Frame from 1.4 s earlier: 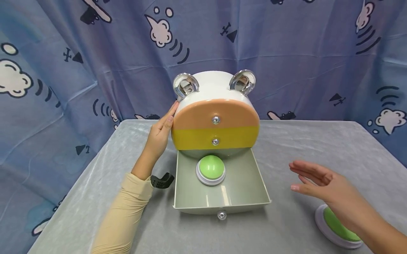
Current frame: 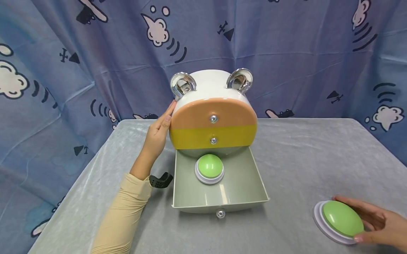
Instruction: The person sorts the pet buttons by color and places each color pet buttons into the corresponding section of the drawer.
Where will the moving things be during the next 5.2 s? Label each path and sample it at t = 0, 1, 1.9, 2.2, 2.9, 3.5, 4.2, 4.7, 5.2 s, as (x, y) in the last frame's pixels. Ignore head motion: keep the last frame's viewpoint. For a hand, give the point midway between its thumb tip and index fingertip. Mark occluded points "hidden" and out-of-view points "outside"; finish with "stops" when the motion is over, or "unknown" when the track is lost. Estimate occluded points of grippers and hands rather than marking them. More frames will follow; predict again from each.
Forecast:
green pet button with white base: hidden (309, 196) (255, 176) (245, 177) (235, 184) (233, 186) (230, 188) stops

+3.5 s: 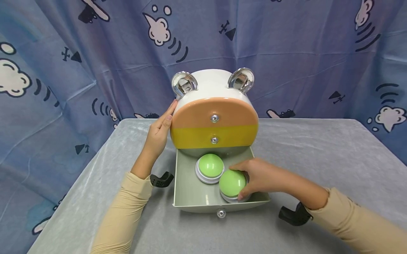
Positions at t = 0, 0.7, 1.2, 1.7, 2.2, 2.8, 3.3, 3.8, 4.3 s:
gray-green drawer with silver knob: (219, 183) (219, 183) (219, 183) (220, 184) (219, 178) (217, 171) (216, 163) (215, 157) (214, 155)
right hand: (239, 184) (241, 183) (235, 230) (228, 215) (227, 203) (224, 190) (222, 174) (220, 164) (220, 160)

